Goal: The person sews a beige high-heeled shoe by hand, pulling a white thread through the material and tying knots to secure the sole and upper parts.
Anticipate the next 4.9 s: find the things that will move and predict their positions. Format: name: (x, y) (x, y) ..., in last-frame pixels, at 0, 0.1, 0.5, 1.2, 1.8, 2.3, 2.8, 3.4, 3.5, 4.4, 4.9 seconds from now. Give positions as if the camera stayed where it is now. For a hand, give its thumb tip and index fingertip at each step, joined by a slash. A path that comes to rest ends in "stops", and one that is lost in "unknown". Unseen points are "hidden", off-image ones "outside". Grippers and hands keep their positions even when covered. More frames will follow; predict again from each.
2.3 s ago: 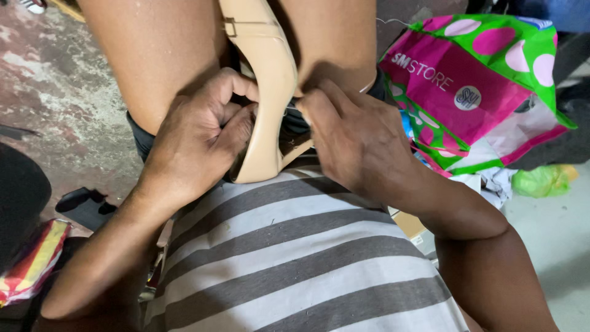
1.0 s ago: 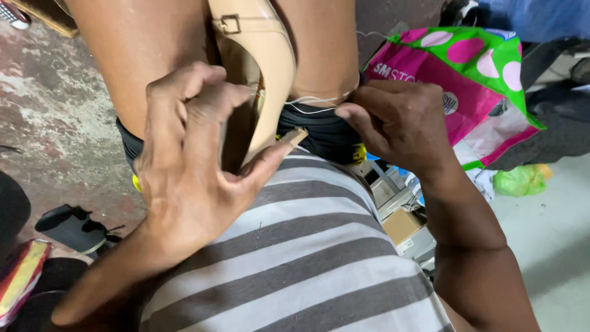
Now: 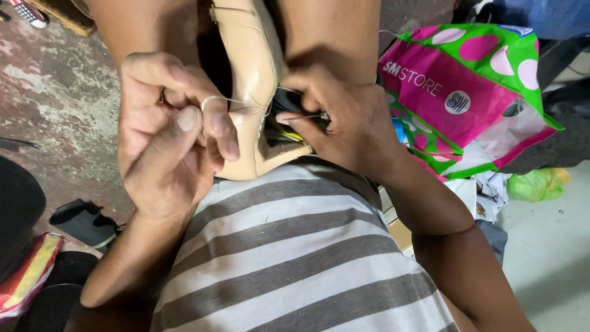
beige high-heeled shoe: (253, 90) (252, 91) (250, 90) (256, 46) (281, 78) (272, 79) (259, 84) (253, 85) (255, 91) (256, 94) (274, 105)
sewing awl with wooden handle: (312, 116) (314, 116) (301, 119) (307, 117) hidden hidden hidden hidden hidden (317, 132) (316, 132)
white thread: (238, 101) (236, 99) (225, 105) (284, 123) hidden hidden (335, 75) (290, 121) (280, 125) (279, 112) (200, 102)
left hand: (194, 106)/(189, 80) (188, 110)/(177, 75) (175, 112)/(153, 90) (296, 151)/(285, 54) (288, 143)/(275, 59) (290, 149)/(284, 71) (268, 136)/(258, 61) (263, 127)/(237, 49) (265, 127)/(238, 46) (232, 98)/(221, 117) (191, 88)/(185, 95)
right hand: (282, 118)/(289, 83) (295, 123)/(303, 111) (297, 135)/(295, 108) (303, 104)/(303, 97) (306, 148)/(304, 113) (289, 143)/(289, 132) outside (332, 150)/(337, 115) (317, 167)/(316, 128) (274, 159)/(301, 100) (271, 155)/(298, 98)

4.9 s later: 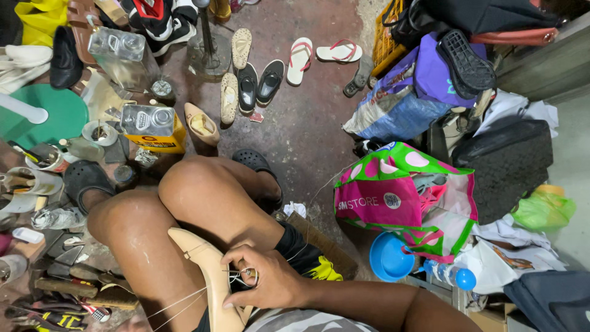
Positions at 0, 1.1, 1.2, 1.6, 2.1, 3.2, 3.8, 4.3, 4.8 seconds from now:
beige high-heeled shoe: (214, 277) (208, 274) (206, 272) (205, 272) (207, 270) (191, 268) (192, 286) (185, 279) (207, 262)
sewing awl with wooden handle: (249, 274) hidden hidden hidden (261, 232) (253, 231) (195, 286) (200, 278) (229, 260)
white thread: (183, 304) hidden hidden (231, 275) (245, 256) (228, 257) (226, 273) stops
left hand: (180, 300)/(178, 307) (205, 292)/(196, 303) (204, 290)/(191, 307) (193, 289)/(185, 311) (209, 293)/(196, 295) (205, 289)/(194, 279) (172, 300)/(180, 286) (185, 294)/(188, 281) (218, 303)/(205, 258)
right hand: (228, 307)/(226, 264) (225, 293)/(216, 248) (232, 290)/(223, 231) (236, 288)/(222, 245) (249, 227)/(252, 235) (248, 216)/(243, 234) (214, 283)/(194, 283) (221, 272)/(197, 271) (244, 255)/(229, 255)

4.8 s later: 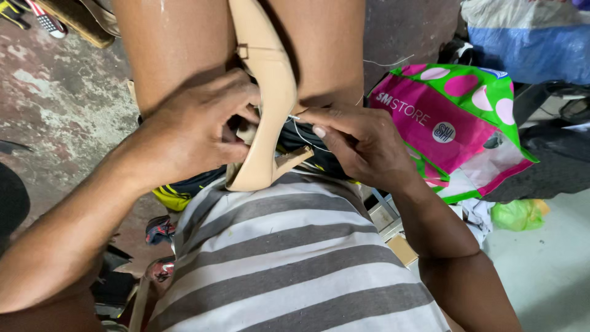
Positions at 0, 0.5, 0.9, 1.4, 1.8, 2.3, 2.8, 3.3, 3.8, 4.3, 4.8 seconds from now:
beige high-heeled shoe: (273, 100) (283, 105) (289, 104) (282, 109) (277, 103) (272, 100) (271, 99) (285, 98) (276, 102) (268, 83) (257, 65)
sewing awl with wooden handle: (299, 118) (300, 123) (301, 127) (302, 132) (299, 122) (299, 122) (311, 121) (322, 120) (333, 119) hidden hidden
white thread: (304, 136) (298, 145) (298, 146) (259, 138) (216, 125) (234, 128) (296, 138) (295, 139) (303, 120) (298, 145) (345, 96)
left hand: (255, 156)/(276, 93) (260, 169)/(275, 111) (264, 164)/(278, 111) (242, 168)/(217, 154) (160, 123)/(138, 95) (213, 108)/(225, 123) (262, 115)/(268, 108) (265, 126)/(267, 120) (249, 129)/(244, 117) (286, 136)/(293, 121) (266, 128)/(277, 96)
right hand: (320, 127)/(306, 113) (313, 137)/(289, 119) (301, 133)/(297, 127) (309, 132)/(303, 126) (310, 126)/(303, 122) (309, 129)/(294, 119) (301, 126)/(287, 115) (291, 131)/(297, 122) (330, 118)/(342, 117) (304, 146)/(332, 139) (311, 144)/(313, 139)

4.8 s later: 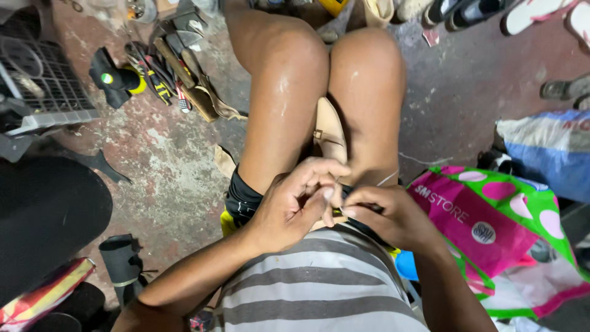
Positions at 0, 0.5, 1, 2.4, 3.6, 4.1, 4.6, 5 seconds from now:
beige high-heeled shoe: (332, 149) (327, 158) (337, 156) (333, 171) (324, 174) (332, 177) (330, 180) (328, 173)
sewing awl with wooden handle: hidden hidden hidden (359, 207) hidden (406, 204) (398, 200) (392, 198)
white thread: (385, 180) (343, 201) (345, 201) (351, 199) (332, 193) (373, 192) (349, 203) (356, 189)
left hand: (327, 191)/(341, 171) (306, 187)/(321, 160) (348, 227)/(356, 162) (318, 186)/(305, 185) (308, 186)/(287, 191) (315, 194)/(310, 181) (320, 202)/(294, 198) (323, 197)/(314, 188)
right hand: (351, 211)/(352, 208) (373, 234)/(369, 229) (374, 184)/(376, 185) (322, 213)/(356, 172) (333, 231)/(355, 180) (405, 191)/(396, 198) (367, 187)/(366, 200) (408, 177)/(386, 186)

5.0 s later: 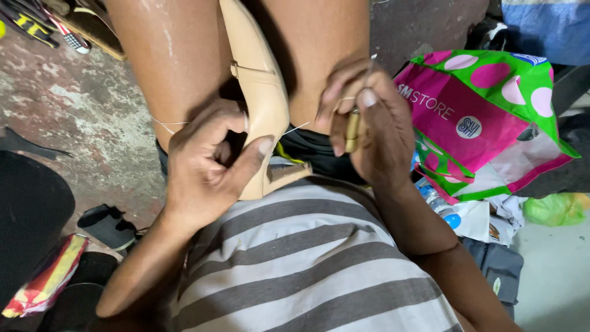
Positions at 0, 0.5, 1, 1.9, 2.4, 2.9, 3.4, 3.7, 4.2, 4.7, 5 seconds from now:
beige high-heeled shoe: (264, 106) (246, 137) (247, 119) (275, 117) (277, 113) (269, 115) (271, 102) (267, 103) (259, 109) (263, 111) (267, 115)
sewing awl with wooden handle: (354, 124) (270, 132) (267, 129) hidden hidden (296, 126) (297, 116) (296, 115) hidden hidden hidden
white thread: (300, 126) (301, 103) (301, 103) (301, 103) (337, 93) (210, 145) (236, 135) (195, 149) (274, 136) (275, 134) (240, 146)
left hand: (266, 143)/(250, 133) (221, 131)/(236, 115) (233, 134)/(243, 114) (263, 153)/(268, 115) (268, 151)/(278, 115) (173, 153)/(182, 153) (242, 138)/(236, 117) (164, 118)/(181, 137) (249, 117)/(257, 113) (258, 124)/(260, 110) (244, 138)/(249, 123)
right hand: (372, 88)/(344, 107) (300, 144)/(274, 122) (296, 138)/(268, 116) (307, 131)/(291, 124) (295, 133)/(297, 130) (315, 130)/(299, 118) (311, 125)/(295, 113) (314, 123)/(299, 112) (307, 129)/(285, 117) (305, 126)/(287, 117) (300, 134)/(287, 119)

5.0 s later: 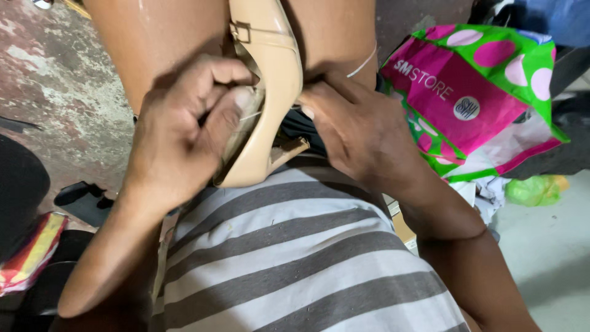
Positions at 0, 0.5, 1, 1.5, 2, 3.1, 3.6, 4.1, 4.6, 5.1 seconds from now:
beige high-heeled shoe: (275, 88) (278, 98) (281, 98) (284, 90) (281, 86) (289, 88) (291, 85) (283, 82) (278, 87) (270, 90)
sewing awl with wooden handle: hidden hidden hidden (323, 108) (315, 103) hidden (313, 102) (309, 94) (333, 93) (355, 92)
white thread: (250, 116) (333, 99) (344, 103) (176, 102) (220, 124) (391, 72) (366, 79) (131, 129) (150, 125) (320, 95)
left hand: (247, 112)/(254, 95) (258, 134)/(266, 82) (260, 130)/(272, 86) (123, 105)/(121, 95) (215, 118)/(209, 119) (274, 106)/(278, 95) (274, 103)/(265, 103) (284, 125)/(261, 111) (272, 110)/(258, 111) (267, 116)/(252, 113)
right hand: (311, 112)/(298, 93) (331, 118)/(317, 104) (319, 122)/(311, 114) (332, 115)/(322, 110) (332, 114)/(321, 104) (313, 117)/(316, 100) (299, 106)/(331, 109) (299, 107)/(323, 103) (292, 105)/(328, 100) (351, 95)/(375, 101)

